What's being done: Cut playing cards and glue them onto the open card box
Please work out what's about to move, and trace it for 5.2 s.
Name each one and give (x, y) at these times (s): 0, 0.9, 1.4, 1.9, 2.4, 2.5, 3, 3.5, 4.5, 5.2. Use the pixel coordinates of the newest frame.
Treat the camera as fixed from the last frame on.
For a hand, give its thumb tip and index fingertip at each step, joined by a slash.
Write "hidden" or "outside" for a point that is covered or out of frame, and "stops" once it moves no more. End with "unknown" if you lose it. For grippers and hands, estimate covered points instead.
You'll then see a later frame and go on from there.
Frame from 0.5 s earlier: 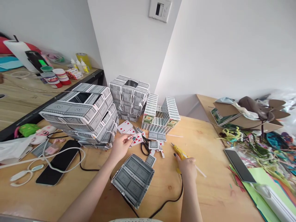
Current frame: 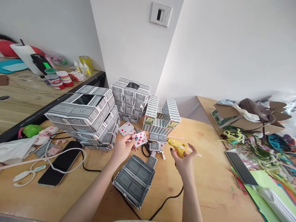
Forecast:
yellow hot glue gun: (176, 153) (161, 142) (162, 142) (169, 143) (184, 158) (186, 161) stops
red hearts playing card: (140, 139) (142, 145) (142, 146) (143, 146) (130, 139) (129, 139) (122, 145) (125, 146) (134, 145) (136, 146)
small cut card piece: hidden hidden hidden hidden (130, 147) (130, 147) hidden hidden (144, 148) (143, 143)
left hand: (136, 140)/(137, 139) (137, 142)/(139, 142) (137, 142)/(138, 142) (138, 142)/(138, 144) (125, 138)/(126, 135) (122, 138)/(125, 134) (116, 144)/(119, 140) (119, 145)/(121, 142) (129, 142)/(132, 140) (132, 143)/(135, 140)

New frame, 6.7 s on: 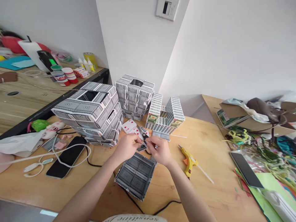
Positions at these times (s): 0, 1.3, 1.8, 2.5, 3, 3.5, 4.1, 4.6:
red hearts playing card: (142, 147) (157, 144) (155, 145) hidden hidden hidden hidden hidden
red hearts playing card: hidden (137, 135) (138, 138) (142, 138) (145, 141) (144, 144) stops
left hand: (139, 144)/(141, 146) (136, 138)/(138, 131) (137, 135)/(134, 140) (142, 149)/(143, 131) (145, 141)/(147, 135) (146, 142)/(148, 139) (147, 142)/(148, 138) (143, 137)/(143, 141)
right hand: (148, 143)/(144, 145) (164, 135)/(165, 135) (160, 142)/(159, 139) (142, 151)/(145, 132) (148, 144)/(147, 140) (148, 143)/(146, 144) (148, 144)/(147, 144) (149, 143)/(148, 144)

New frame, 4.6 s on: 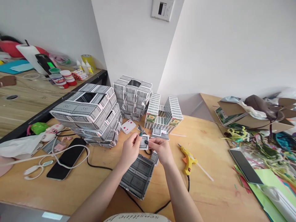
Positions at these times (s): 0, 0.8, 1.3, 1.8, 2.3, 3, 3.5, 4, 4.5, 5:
red hearts playing card: (144, 142) (145, 144) (144, 144) (146, 138) (148, 138) (150, 140) (150, 140) (151, 141) (148, 144) (149, 149)
left hand: (142, 136)/(142, 141) (142, 137)/(139, 145) (140, 137)/(136, 146) (144, 142)/(141, 147) (147, 145)/(143, 146) (148, 143)/(148, 147) (147, 143)/(144, 151) (146, 143)/(141, 151) (142, 140)/(144, 138) (148, 158)/(152, 140)
right hand: (147, 142)/(147, 144) (147, 144)/(146, 145) (145, 145)/(145, 146) (150, 141)/(149, 142) (150, 143)/(152, 142) (152, 145)/(156, 144) (151, 145)/(155, 143) (151, 145)/(155, 144) (149, 147)/(150, 145) (155, 152)/(149, 148)

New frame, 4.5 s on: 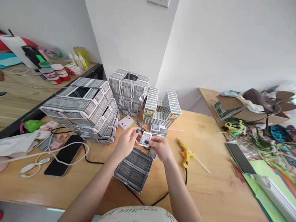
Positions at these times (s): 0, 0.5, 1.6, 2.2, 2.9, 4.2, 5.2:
yellow hot glue gun: (187, 153) (187, 153) (184, 149) (185, 146) (163, 135) (185, 147) (185, 151)
six of hearts playing card: hidden hidden (138, 135) (138, 134) (144, 138) (127, 132) (126, 137)
left hand: (140, 135)/(142, 134) (146, 153)/(149, 136) (135, 135)/(135, 133) (136, 134)/(136, 135) (139, 137)/(139, 138) (122, 133)/(123, 133) (121, 137)/(122, 137)
right hand: (147, 143)/(148, 141) (153, 147)/(147, 143) (180, 150)/(190, 152) (181, 151)/(188, 150) (164, 143)/(165, 131) (182, 150)/(193, 146) (141, 127)/(141, 126)

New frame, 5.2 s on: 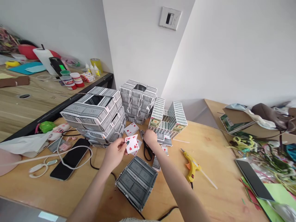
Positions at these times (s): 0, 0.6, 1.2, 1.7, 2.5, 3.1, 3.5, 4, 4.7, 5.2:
six of hearts playing card: (132, 144) (132, 145) (129, 144) (129, 144) (135, 139) (143, 145) (145, 147) (146, 150) (151, 154) (154, 162)
left hand: (127, 144)/(128, 144) (128, 144)/(128, 145) (126, 144)/(126, 145) (126, 144)/(126, 145) (131, 139)/(131, 139) (140, 142)/(140, 141) (139, 147)/(144, 143) (147, 145)/(147, 142) (152, 149)/(149, 152) (154, 156)/(149, 161)
right hand: (146, 135)/(146, 134) (143, 137)/(143, 139) (141, 135)/(141, 135) (139, 135)/(138, 133) (151, 147)/(152, 142) (153, 142)/(153, 142) (154, 141)/(152, 141) (155, 144)/(151, 143) (158, 143)/(154, 145) (160, 151)/(157, 153)

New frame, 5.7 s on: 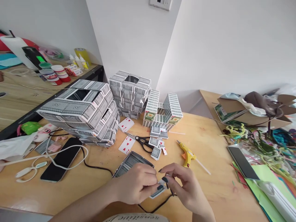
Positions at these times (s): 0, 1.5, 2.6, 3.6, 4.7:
yellow hot glue gun: (188, 154) (188, 154) (188, 156) (195, 155) (195, 155)
six of hearts playing card: (158, 189) (160, 162) stops
open box made of playing cards: (132, 168) (133, 172) (136, 170) (137, 171) (136, 162)
left hand: (159, 186)/(148, 193) (131, 150)/(138, 151) (135, 151)/(139, 147) (131, 147)/(131, 138) (131, 144)/(136, 142)
right hand: (165, 178)/(162, 179) (161, 163)/(164, 168) (184, 161)/(188, 165) (157, 152)/(157, 149) (167, 147)/(165, 145)

